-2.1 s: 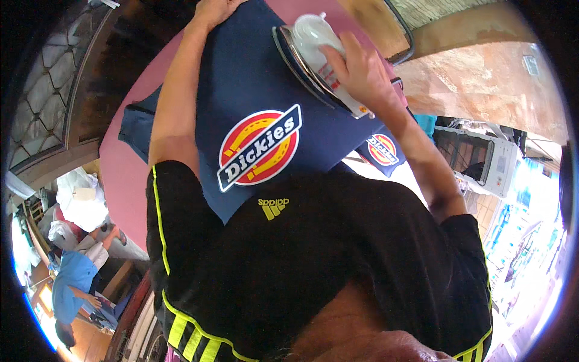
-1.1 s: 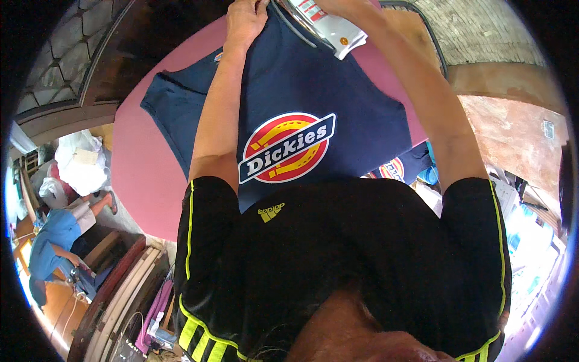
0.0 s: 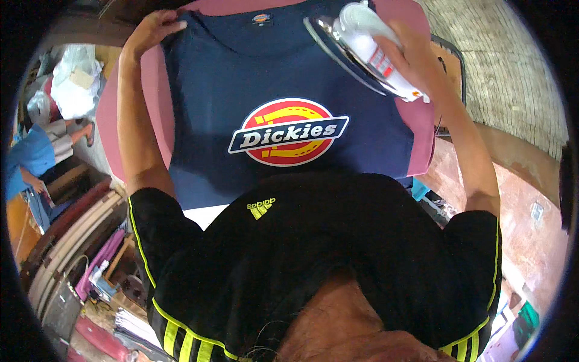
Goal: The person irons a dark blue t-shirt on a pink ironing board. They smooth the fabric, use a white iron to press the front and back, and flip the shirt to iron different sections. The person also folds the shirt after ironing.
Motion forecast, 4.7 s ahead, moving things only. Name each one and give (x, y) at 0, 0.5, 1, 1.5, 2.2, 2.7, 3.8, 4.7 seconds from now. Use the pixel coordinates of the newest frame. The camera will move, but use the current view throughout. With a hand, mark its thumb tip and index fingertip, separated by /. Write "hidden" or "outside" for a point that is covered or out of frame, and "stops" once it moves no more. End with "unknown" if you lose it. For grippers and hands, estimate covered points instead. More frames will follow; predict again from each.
white clothes iron: (369, 54) (281, 68) (267, 47) (229, 40) (215, 31) (225, 37) (188, 119) (177, 182)
navy sleeveless Dickies shirt: (285, 109) (289, 120) (281, 105) (276, 107) (265, 105) (272, 104) (249, 156) (264, 175)
left hand: (185, 25)/(182, 18) (185, 7)/(178, 14) (192, 8)/(191, 11) (189, 20)/(185, 13) (174, 25)/(176, 22) (180, 18)/(182, 17) (170, 163)/(166, 167) (175, 214)/(168, 211)
right hand: (375, 38)/(379, 25) (272, 56)/(277, 35) (256, 31)/(262, 13) (213, 12)/(235, 3) (193, 3)/outside (215, 18)/(231, 10) (183, 111)/(174, 98) (159, 188)/(148, 168)

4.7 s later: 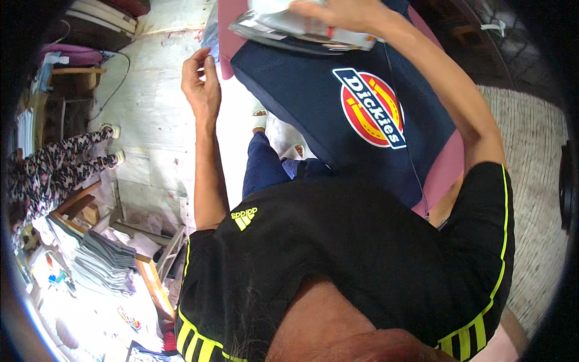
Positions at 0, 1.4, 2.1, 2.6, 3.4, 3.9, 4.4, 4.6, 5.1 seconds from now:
white clothes iron: (299, 29) (308, 120) (295, 149) (281, 134) (271, 227) (435, 167) (452, 122) (433, 116) (422, 92)
navy sleeveless Dickies shirt: (362, 104) (353, 84) (363, 84) (354, 87) (376, 94) (394, 102) (393, 101) (388, 100) (373, 101)
left hand: (211, 57)/(208, 49) (276, 35)/(270, 30) (289, 49)/(302, 41) (327, 40)/(349, 33) (349, 55)/(374, 44) (379, 44)/(388, 19) (384, 34)/(391, 10) (387, 32)/(396, 14) (381, 20)/(391, 7)
right hand: (293, 11)/outside (306, 120)/(327, 120) (289, 145)/(311, 150) (275, 131)/(292, 142) (287, 240)/(286, 240) (449, 169)/(454, 171) (465, 115)/(470, 113) (447, 126)/(455, 117) (432, 94)/(442, 88)

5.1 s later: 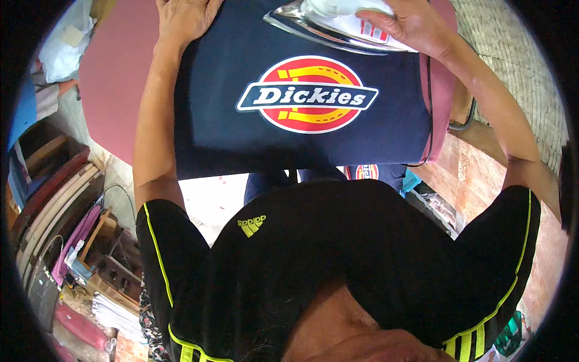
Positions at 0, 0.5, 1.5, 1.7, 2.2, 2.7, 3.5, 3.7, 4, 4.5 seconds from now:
white clothes iron: (344, 24) (333, 16) (472, 92) (475, 112) (462, 83) (472, 111) stops
navy sleeveless Dickies shirt: (303, 86) (302, 75) (303, 71) (318, 69) (303, 70) (297, 71) (330, 181) (344, 273) (350, 283) (426, 221)
left hand: outside outside outside (228, 11)/outside (190, 81)/(170, 64) (165, 145)/(157, 154) (135, 196)/(131, 186) (139, 244)/(136, 237) (275, 231)/(296, 218) (444, 158)/(445, 153)
right hand: (357, 19)/outside (344, 9)/outside (481, 57)/(480, 55) (493, 91)/(491, 93) (480, 72)/(483, 71) (444, 115)/(457, 110) (424, 211)/(422, 209) (408, 272)/(411, 269) (390, 293)/(400, 289) (416, 267)/(419, 265)

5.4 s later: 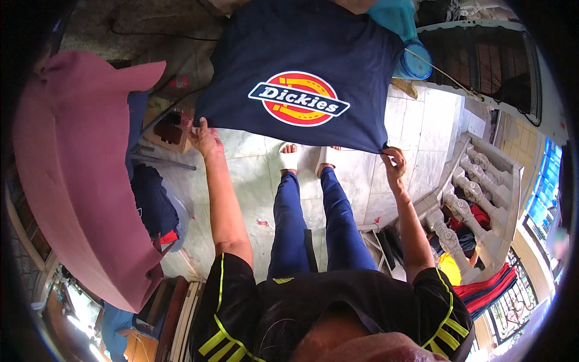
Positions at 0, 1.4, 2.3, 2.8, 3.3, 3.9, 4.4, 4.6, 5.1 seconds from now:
navy sleeveless Dickies shirt: (299, 77) (272, 94) (280, 72) (283, 81) (259, 87) (225, 116) stops
left hand: (201, 116)/(196, 118) (251, 134)/(239, 133) (322, 96)/(303, 64) (324, 97)/(306, 68) (294, 97)/(275, 78) (217, 222)/(213, 223) (159, 227)/(159, 226) (152, 221)/(152, 223) (149, 215)/(152, 216)
right hand: (380, 154)/(382, 149) (253, 19)/(252, 5) (355, 17)/(355, 14) (367, 16)/(368, 15) (303, 88)/(291, 69) (169, 209)/(160, 206) (101, 259)/(87, 244) (99, 256)/(84, 241) (101, 257)/(83, 240)

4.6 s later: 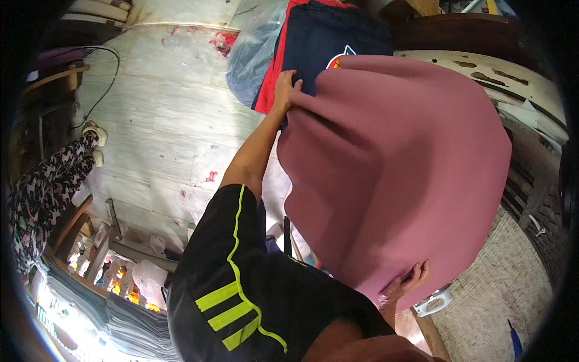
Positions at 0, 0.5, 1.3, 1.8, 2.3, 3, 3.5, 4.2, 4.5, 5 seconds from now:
navy sleeveless Dickies shirt: (330, 41) (333, 41) (248, 349) (417, 339) (419, 269) (438, 217) (478, 249) (32, 207) hidden (249, 350)
left hand: (299, 80)/(295, 72) (311, 86)/(305, 82) (303, 317)/(294, 321) unknown
right hand: (398, 277)/(419, 263) (395, 280)/(418, 266) (303, 313)/(316, 296) outside (414, 278)/(426, 272) (483, 284)/(486, 282) unknown

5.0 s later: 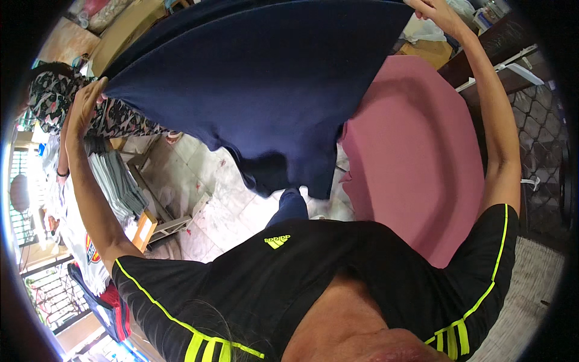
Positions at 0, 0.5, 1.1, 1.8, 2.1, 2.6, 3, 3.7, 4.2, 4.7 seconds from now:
navy sleeveless Dickies shirt: (267, 91) (280, 60) (360, 15) (413, 171) (434, 204) (426, 228) (421, 217) (403, 189) (399, 188) (396, 185)
left hand: (103, 84)/(103, 91) (143, 57)/(143, 49) (101, 10)/outside (378, 257)/(391, 256) (396, 290)/(408, 288) (362, 322)/(386, 323) (467, 179)/(477, 166) (429, 71)/(418, 52) (403, 49)/(408, 43) (348, 50)/(333, 41)
right hand: (408, 3)/(416, 11) (374, 0)/outside unknown

